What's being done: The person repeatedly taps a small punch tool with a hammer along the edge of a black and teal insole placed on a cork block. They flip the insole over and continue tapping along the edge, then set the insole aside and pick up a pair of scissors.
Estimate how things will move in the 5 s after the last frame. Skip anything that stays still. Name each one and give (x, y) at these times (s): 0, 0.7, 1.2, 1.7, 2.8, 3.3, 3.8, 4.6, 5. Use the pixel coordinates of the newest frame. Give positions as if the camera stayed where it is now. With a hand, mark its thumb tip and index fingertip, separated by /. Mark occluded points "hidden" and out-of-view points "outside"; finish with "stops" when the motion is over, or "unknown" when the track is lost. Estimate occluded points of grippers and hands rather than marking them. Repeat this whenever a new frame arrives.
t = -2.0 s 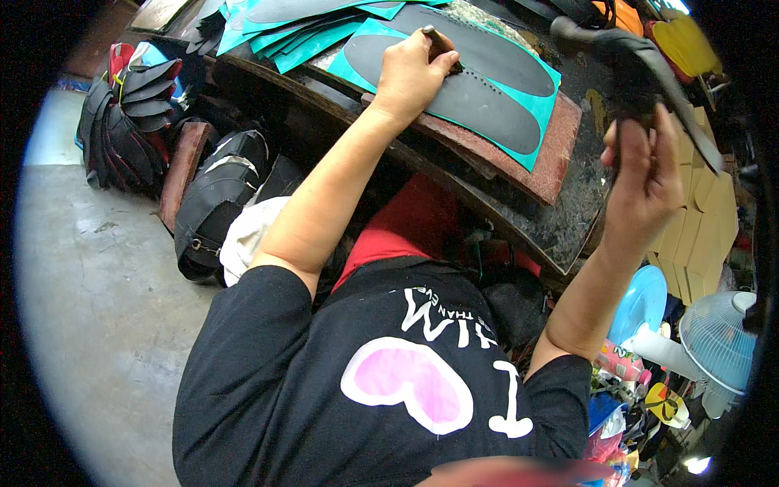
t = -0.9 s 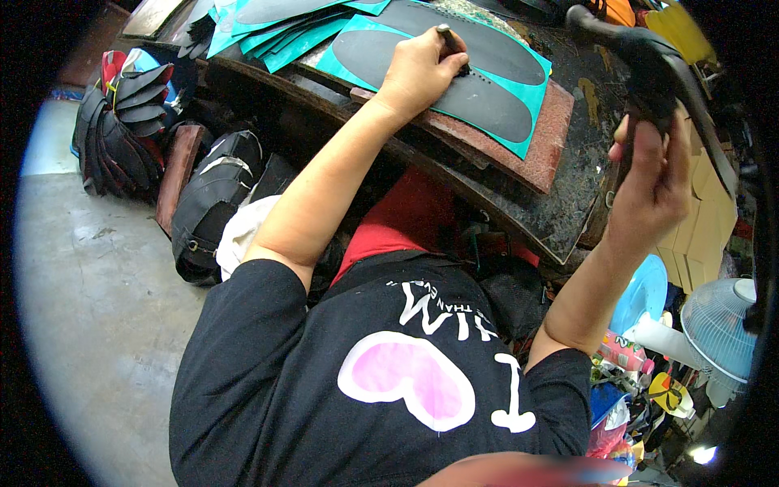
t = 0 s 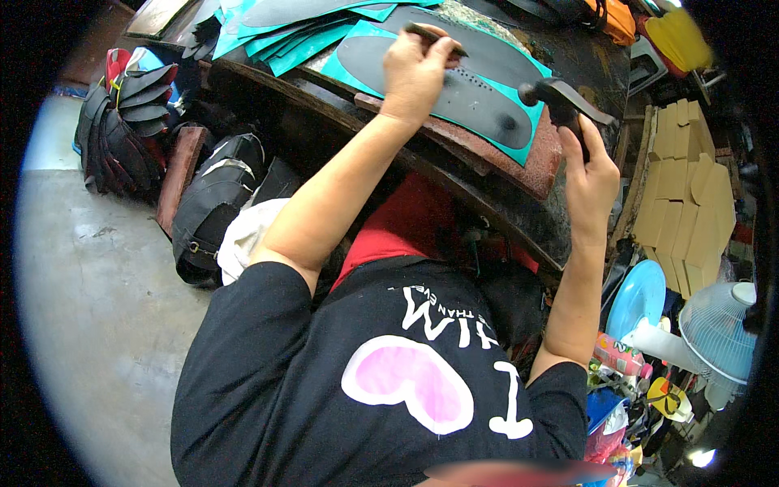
dark cobbler's hammer: (565, 113) (536, 81) (576, 86) (631, 99) (567, 88) (552, 100) (620, 89) (594, 178) (594, 178)
small metal punch tool: (436, 40) (471, 58) (481, 62) (480, 66) (438, 49) (462, 54) (446, 52) (354, 39) (367, 74)
left hand: (456, 43)/(450, 40) (467, 65)/(459, 54) (476, 74)/(469, 63) (483, 76)/(475, 66) (459, 53)/(453, 49) (472, 66)/(465, 56) (461, 61)/(452, 54) (368, 37)/(364, 35) (383, 72)/(375, 62)
right hand: (563, 132)/(575, 119) (545, 99)/(560, 83) (560, 113)/(576, 95) (589, 118)/(602, 101) (568, 110)/(581, 96) (548, 119)/(562, 109) (614, 122)/(622, 99) (558, 160)/(571, 140) (536, 169)/(545, 146)

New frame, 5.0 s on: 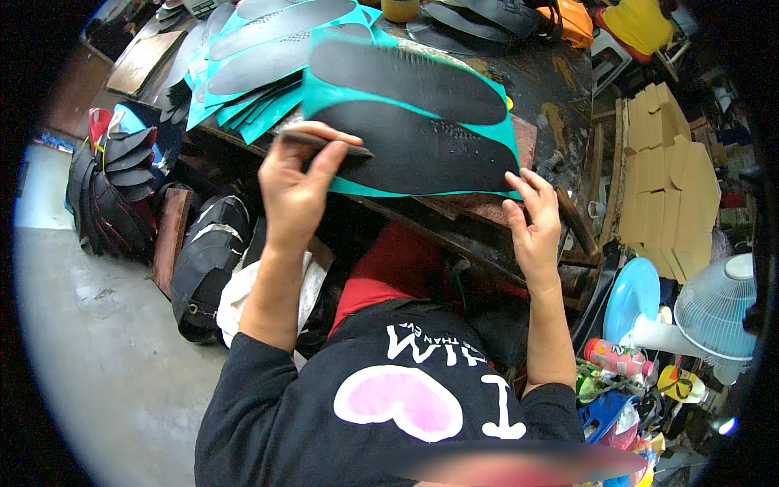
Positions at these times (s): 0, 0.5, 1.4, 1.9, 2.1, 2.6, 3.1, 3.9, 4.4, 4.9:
small metal punch tool: (326, 144) (221, 74) (440, 82) (441, 85) (442, 89) (443, 92) (447, 92) (450, 87) outside hidden
teal sheet with two black insoles: (409, 119) (281, 46) stops
small yellow cap: (509, 103) (509, 103) (528, 113) (591, 148) (624, 233) (636, 303) (640, 301) hidden hidden (638, 311)
left hand: (341, 140)/(332, 131) (228, 66)/(224, 70) (452, 87)/(447, 82) (454, 90)/(448, 85) (454, 92)/(449, 86) (454, 98)/(450, 92) (459, 100)/(454, 93) (463, 98)/(455, 92) outside outside
right hand: (504, 202)/(510, 178) (524, 194)/(528, 173) (528, 118)/(532, 106) (588, 152)/(595, 148) (620, 233)/(628, 237) (632, 300)/(633, 313) (633, 297)/(648, 303) (641, 289)/(653, 284) (639, 273)/(650, 265) (471, 249)/(484, 204)

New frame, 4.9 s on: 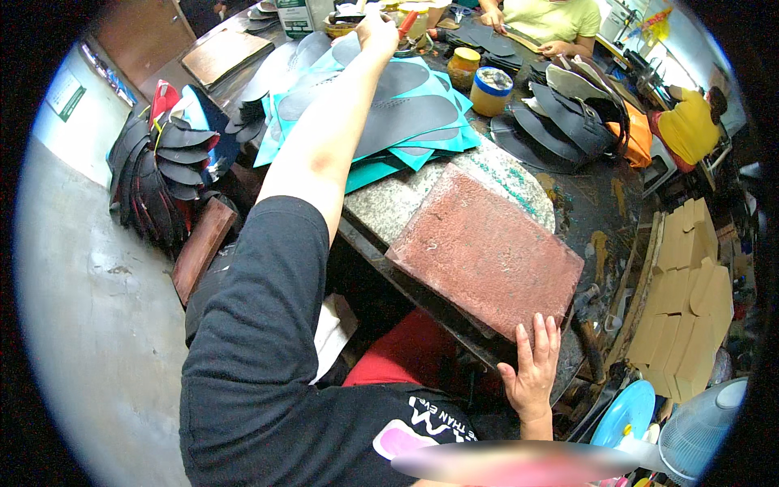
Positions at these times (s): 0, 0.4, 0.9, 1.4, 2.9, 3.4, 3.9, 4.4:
teal sheet with two black insoles: (380, 105) (380, 105) (380, 105) (380, 105) (376, 124) (413, 152) (642, 230) (611, 222)
thick uneven stack of teal insole sheets: (380, 122) (380, 122) (380, 122) (380, 122) (374, 139) (389, 163) (627, 212) (600, 219)
left hand: (390, 24)/(389, 23) (404, 34)/(387, 31) (402, 41)/(399, 33) (390, 159)/(388, 119) (337, 134)/(336, 131) (345, 171)/(333, 133) (621, 245)/(602, 202) (337, 127)/(300, 111)
right hand: (495, 364)/(518, 325) (492, 369)/(516, 331) (493, 368)/(519, 326) (494, 363)/(521, 320) (422, 142)/(422, 145) (534, 184)/(497, 149) (655, 257)/(660, 252) (632, 246)/(648, 251)

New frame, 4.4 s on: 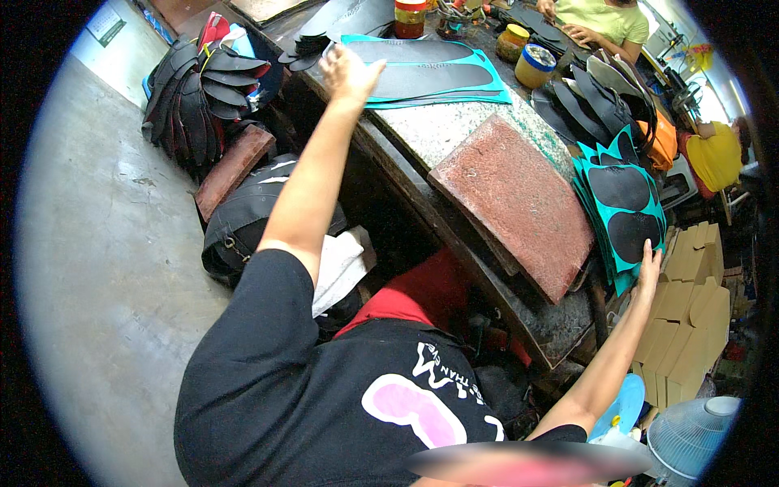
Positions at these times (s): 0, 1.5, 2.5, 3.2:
thick uneven stack of teal insole sheets: (618, 207) (644, 234) stops
thin neat stack of teal insole sheets: (426, 73) (610, 187) (610, 195) (610, 195)
scissors with orange and blue handles: hidden (418, 42) (586, 236) (607, 311)
left hand: (393, 68)/(359, 50) (418, 56)/(406, 38) (548, 236)/(562, 219) (531, 290)/(561, 266)
right hand: (645, 237)/(659, 248) (603, 244)/(622, 222) (567, 253)/(561, 225) (605, 348)/(596, 307)

